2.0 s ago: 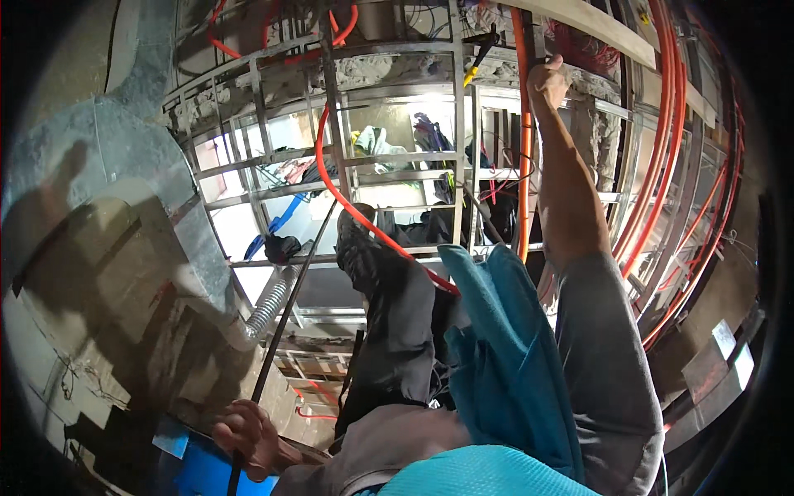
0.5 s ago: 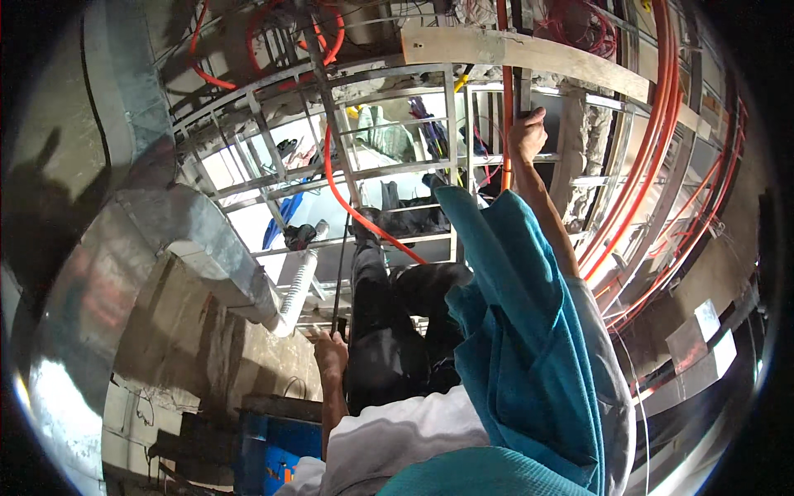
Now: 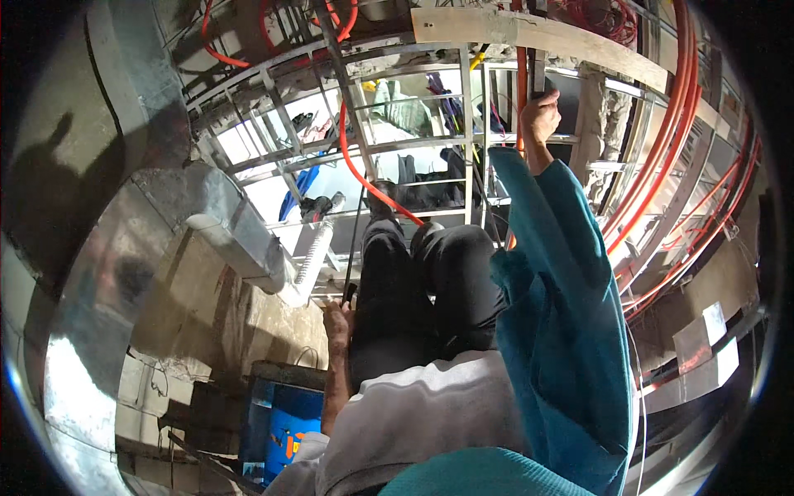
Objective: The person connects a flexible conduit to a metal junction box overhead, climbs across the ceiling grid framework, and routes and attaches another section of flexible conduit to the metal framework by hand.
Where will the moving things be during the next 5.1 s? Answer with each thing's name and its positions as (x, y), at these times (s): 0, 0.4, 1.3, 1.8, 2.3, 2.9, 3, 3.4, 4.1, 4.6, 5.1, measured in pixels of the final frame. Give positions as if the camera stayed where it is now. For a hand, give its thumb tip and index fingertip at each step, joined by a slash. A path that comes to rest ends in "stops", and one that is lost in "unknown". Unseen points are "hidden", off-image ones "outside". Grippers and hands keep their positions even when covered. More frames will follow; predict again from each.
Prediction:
left hand: (349, 301)/(345, 305) (350, 303)/(348, 306) (344, 295)/(342, 297) (318, 305)/(315, 305) (286, 296)/(282, 292) (257, 60)/(256, 47) outside (511, 69)/(553, 51) (474, 42)/(560, 58) (471, 31)/(549, 49) (470, 26)/(555, 52)
right hand: (555, 90)/(539, 100) (554, 89)/(540, 98) (549, 97)/(534, 108) (546, 104)/(535, 109) (542, 104)/(529, 111) (535, 104)/(523, 107) (534, 106)/(524, 111) (533, 99)/(522, 105) (533, 91)/(526, 94) (540, 86)/(524, 91) (545, 78)/(527, 90)

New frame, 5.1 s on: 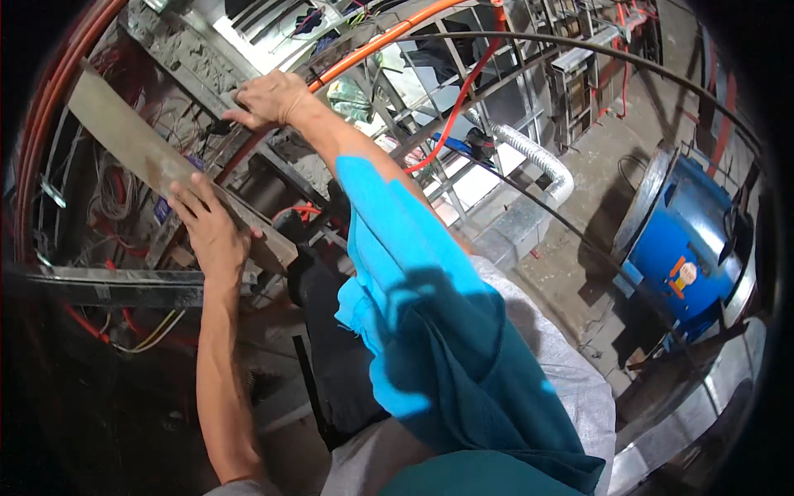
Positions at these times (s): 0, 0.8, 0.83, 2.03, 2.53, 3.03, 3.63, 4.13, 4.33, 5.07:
left hand: (251, 229)/(198, 173) (246, 235)/(193, 177) (246, 234)/(194, 175) (216, 225)/(179, 171) (223, 227)/(185, 173) (222, 227)/(190, 170) (215, 234)/(190, 176) (221, 228)/(206, 172) (237, 225)/(225, 173) (313, 216)/(317, 180)
right hand: (226, 121)/(255, 106) (221, 120)/(237, 108) (222, 119)/(233, 106) (396, 197)/(394, 197) (409, 212)/(409, 209) (386, 206)/(385, 203) (301, 223)/(301, 219) (299, 212)/(300, 208) (298, 213)/(298, 210) (347, 211)/(338, 196)

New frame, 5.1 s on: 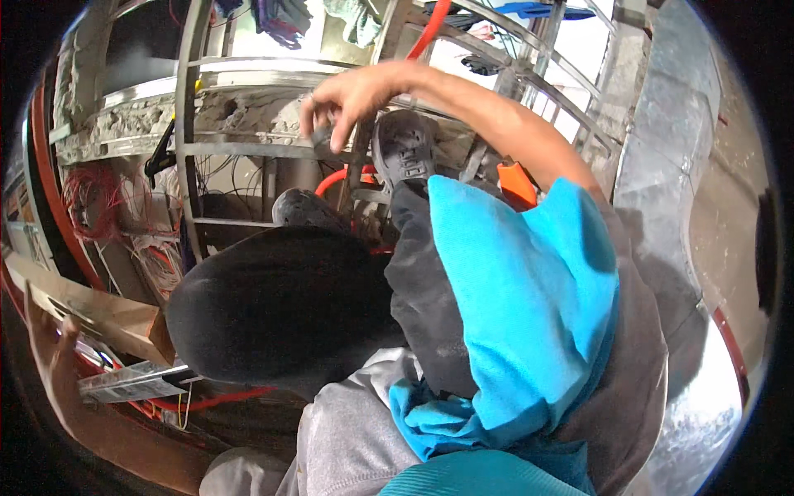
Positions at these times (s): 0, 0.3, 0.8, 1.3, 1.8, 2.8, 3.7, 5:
orange flexible conduit: (433, 27) (433, 27) (433, 27) (433, 27) (419, 49) (418, 47) (419, 48) (415, 54)
left hand: (107, 254)/(76, 192) (185, 177)/(180, 109) (306, 135)/(321, 124) (353, 105)/(345, 94) (377, 92)/(378, 89) (390, 83)/(391, 85) (387, 76)/(389, 80) (398, 83)/(395, 80)
right hand: (340, 149)/(315, 135) (429, 68)/(413, 56) (451, 96)/(450, 91) (406, 93)/(403, 77) (391, 82)/(384, 78) (396, 78)/(390, 75) (395, 76)/(389, 77) (412, 96)/(409, 79)

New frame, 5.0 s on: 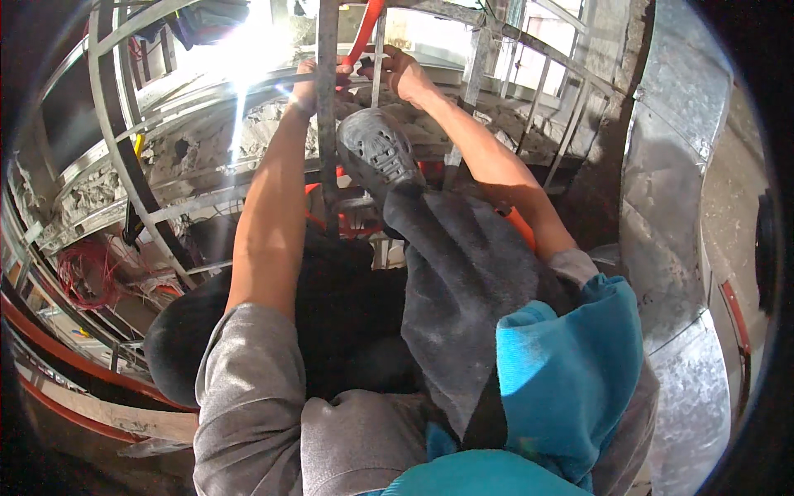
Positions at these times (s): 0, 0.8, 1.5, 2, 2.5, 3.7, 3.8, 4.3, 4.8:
orange flexible conduit: (365, 30) (373, 28) (359, 15) (327, 21) (377, 2) outside (379, 2) stops
left hand: (352, 68)/(349, 63) (295, 85)/(291, 99) (356, 80)/(352, 71) (320, 97)/(324, 94) (367, 82)/(366, 82) (379, 83)/(376, 74) (368, 87)/(364, 78) (362, 79)/(363, 69) (379, 70)/(370, 79)
right hand: (373, 75)/(365, 56) (390, 85)/(388, 71) (383, 76)/(373, 58) (348, 85)/(339, 81) (390, 74)/(375, 74) (399, 85)/(387, 78) (394, 91)/(377, 79) (397, 84)/(378, 64) (404, 75)/(397, 56)

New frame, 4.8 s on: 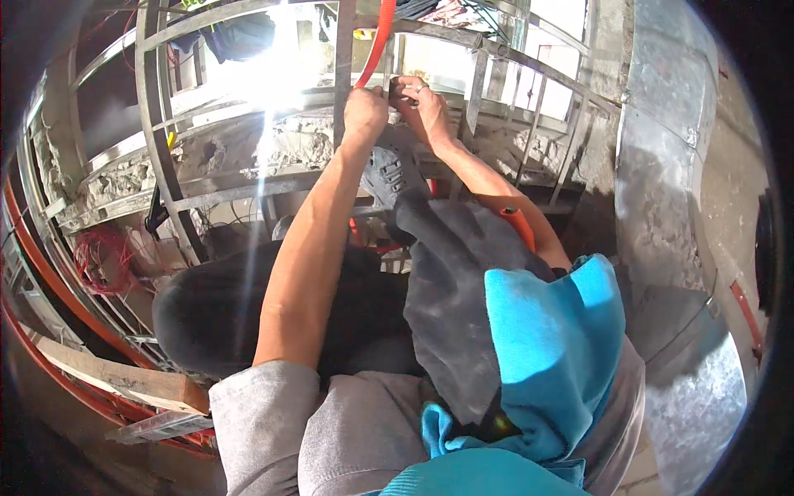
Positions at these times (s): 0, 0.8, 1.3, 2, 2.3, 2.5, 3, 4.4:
orange flexible conduit: (381, 37) (376, 41) (373, 40) (385, 33) (378, 37) (373, 43) (374, 51) (372, 59)
left hand: (384, 94)/(376, 103) (373, 101)/(371, 100) (367, 110)/(367, 110) (385, 100)/(373, 105) (375, 109)/(372, 106) (367, 104)/(365, 102) (322, 125)/(330, 122) (353, 87)/(358, 85)
right hand: (404, 98)/(398, 81) (397, 99)/(393, 82) (396, 104)/(386, 98) (400, 111)/(396, 99) (390, 106)/(387, 95) (390, 103)/(385, 98) (390, 104)/(386, 99) (363, 100)/(371, 93)

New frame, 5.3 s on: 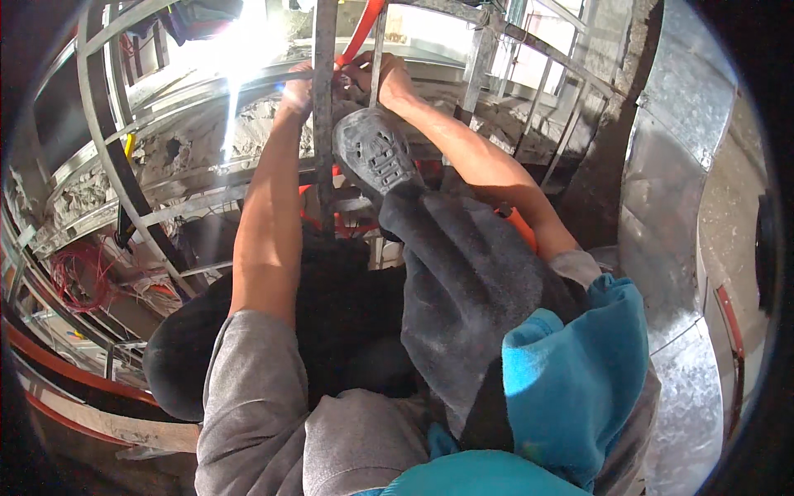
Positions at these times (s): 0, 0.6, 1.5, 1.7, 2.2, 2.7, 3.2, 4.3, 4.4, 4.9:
left hand: (338, 63)/(345, 61) (341, 64)/(344, 57) (339, 66)/(343, 62) (344, 65)/(347, 64) (343, 63)/(345, 59) (342, 62)/(346, 60) (340, 68)/(342, 66) (344, 60)/(329, 50) (344, 62)/(330, 52) (340, 65)/(328, 43)
right hand: (344, 71)/(353, 68) (344, 73)/(353, 69) (342, 68)/(355, 72) (347, 73)/(358, 72) (353, 73)/(357, 64) (362, 66)/(359, 60) (346, 60)/(343, 61) (349, 58)/(349, 56) (347, 59)/(349, 54) (340, 71)/(347, 55)

